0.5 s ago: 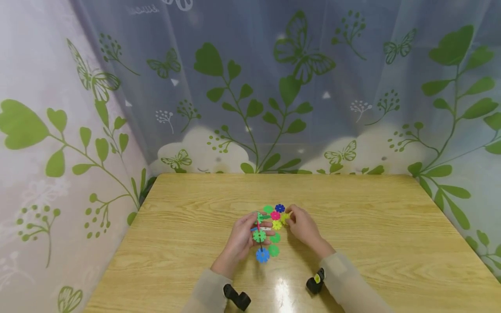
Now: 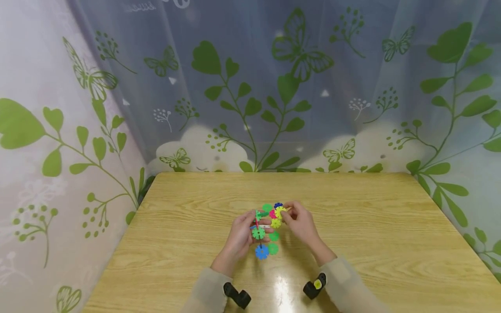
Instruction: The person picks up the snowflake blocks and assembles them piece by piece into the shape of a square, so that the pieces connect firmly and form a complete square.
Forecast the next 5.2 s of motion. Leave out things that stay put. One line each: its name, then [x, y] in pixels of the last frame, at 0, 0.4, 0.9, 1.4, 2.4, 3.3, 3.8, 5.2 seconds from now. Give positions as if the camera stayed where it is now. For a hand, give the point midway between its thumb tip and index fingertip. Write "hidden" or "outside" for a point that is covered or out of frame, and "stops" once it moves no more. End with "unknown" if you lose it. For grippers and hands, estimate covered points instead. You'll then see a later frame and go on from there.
yellow snowflake block: [280, 211] [275, 212] [271, 213] [271, 218] [269, 218] [263, 215] [263, 216] [258, 212]
right hand: [280, 208] [276, 208] [273, 210] [273, 215] [271, 211] [272, 213] [277, 217] [278, 217]

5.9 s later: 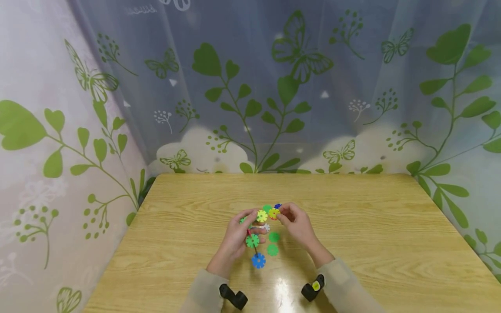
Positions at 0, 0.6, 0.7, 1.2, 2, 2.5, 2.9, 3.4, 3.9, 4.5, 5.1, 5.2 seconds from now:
chain of linked snowflake blocks: [253, 240] [255, 244] [255, 244] [257, 246] [257, 253] [256, 256] [255, 255] [252, 252] [251, 250] [250, 247] stops
yellow snowflake block: [262, 216] [265, 220] [265, 221] [266, 222] [264, 229] [261, 232] [259, 231] [256, 229] [253, 228] [252, 225] stops
yellow snowflake block: [273, 213] [273, 217] [273, 217] [273, 218] [270, 222] [267, 224] [264, 223] [260, 220] [257, 219] [256, 216] stops
green snowflake block: [274, 237] [274, 237] [274, 237] [274, 237] [274, 237] [274, 237] [274, 237] [274, 237] [274, 236] [275, 237] [274, 220] [273, 215]
left hand: [258, 208] [262, 212] [262, 212] [262, 213] [264, 216] [265, 217] [263, 216] [260, 214] [256, 213] stops
right hand: [276, 211] [275, 213] [274, 213] [275, 214] [270, 218] [267, 219] [268, 217] [271, 225] [272, 232] [274, 231] [274, 214] [274, 209]

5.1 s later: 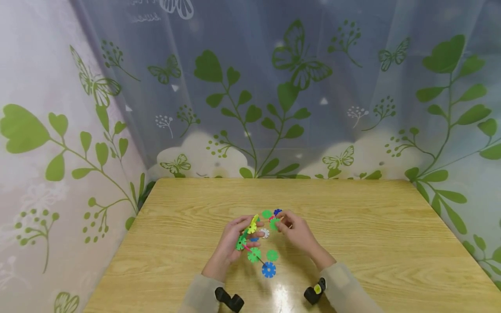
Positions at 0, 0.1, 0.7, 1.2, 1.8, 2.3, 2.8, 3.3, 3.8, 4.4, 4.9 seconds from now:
chain of linked snowflake blocks: [250, 250] [250, 249] [252, 252] [252, 254] [251, 257] [253, 255] [255, 258] [257, 262] [256, 262] [247, 257] [246, 255]
yellow snowflake block: [252, 228] [252, 228] [255, 230] [256, 233] [258, 235] [258, 232] [258, 235] [259, 242] [255, 241] [245, 236] [246, 235]
yellow snowflake block: [255, 219] [255, 219] [259, 222] [259, 225] [262, 228] [262, 225] [262, 227] hidden hidden hidden hidden
green snowflake block: [274, 224] [273, 219] [267, 214] [265, 218] [267, 221] [266, 218] [266, 219] [265, 223] [260, 222] [249, 218] [248, 217]
left hand: [255, 214] [255, 214] [259, 216] [260, 218] [262, 220] [261, 218] [262, 219] [266, 222] [261, 220] [250, 213] [249, 212]
right hand: [274, 218] [274, 213] [269, 209] [267, 212] [266, 215] [268, 211] [266, 211] [265, 215] [267, 215] [272, 222] [270, 244]

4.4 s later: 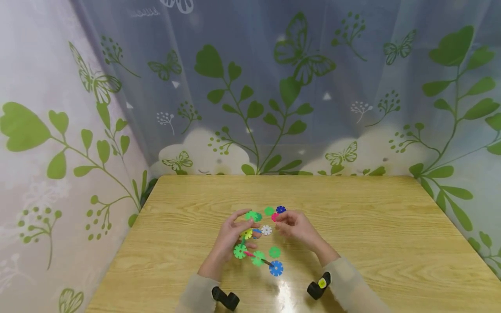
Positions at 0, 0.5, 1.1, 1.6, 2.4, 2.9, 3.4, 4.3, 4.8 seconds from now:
chain of linked snowflake blocks: [249, 254] [249, 252] [249, 252] [250, 253] [257, 254] [259, 254] [260, 256] [265, 256] [266, 255]
yellow snowflake block: [247, 234] [248, 232] [247, 232] [250, 233] [257, 234] [258, 234] [260, 237] stops
green snowflake block: [251, 216] [250, 215] [250, 214] [253, 215] [260, 216] [260, 217] [262, 219] stops
green snowflake block: [275, 252] [275, 252] [276, 248] [278, 239] [271, 218] [269, 220] [269, 222] hidden hidden
left hand: [252, 211] [251, 210] [250, 209] [253, 209] [259, 210] [259, 210] [261, 212] [266, 214] [266, 213]
right hand: [275, 220] [272, 241] [274, 244] [276, 235] [270, 217] [269, 221] [269, 222] [272, 220] [271, 219]

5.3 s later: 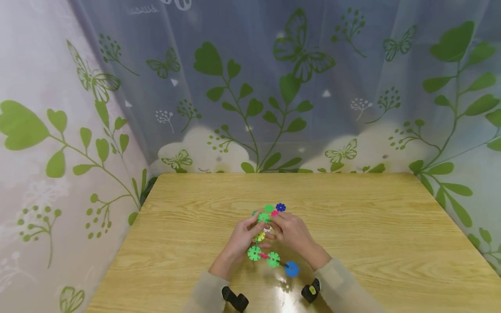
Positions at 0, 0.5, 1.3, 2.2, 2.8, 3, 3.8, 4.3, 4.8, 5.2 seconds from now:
yellow snowflake block: [260, 237] [256, 235] [254, 237] stops
green snowflake block: [264, 217] [262, 216] [258, 218] [253, 219] stops
green snowflake block: hidden [268, 219] [265, 219] [259, 218] stops
dark blue snowflake block: [280, 207] [280, 207] [280, 207] [280, 207] [280, 207] [280, 208] [286, 210] [286, 210] [275, 212] [269, 214]
left hand: [265, 212] [264, 212] [262, 211] [256, 209] stops
right hand: [270, 219] [268, 217] [263, 218] [283, 209] [279, 203] [279, 204] [284, 207] [285, 207] [274, 207] [269, 208]

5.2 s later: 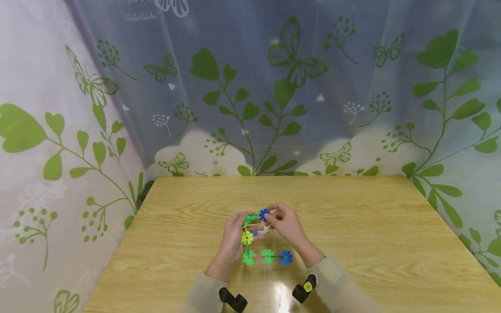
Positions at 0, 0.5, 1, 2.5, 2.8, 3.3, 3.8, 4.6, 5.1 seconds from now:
green snowflake block: [248, 220] [250, 221] [249, 221] [239, 225] [239, 225] [239, 225] [240, 225] [243, 225] [244, 224]
green snowflake block: [255, 217] [255, 220] [253, 219] [245, 221] stops
dark blue snowflake block: [265, 215] [262, 217] [260, 217] [253, 219] stops
right hand: [265, 210] [263, 215] [261, 214] [273, 210] stops

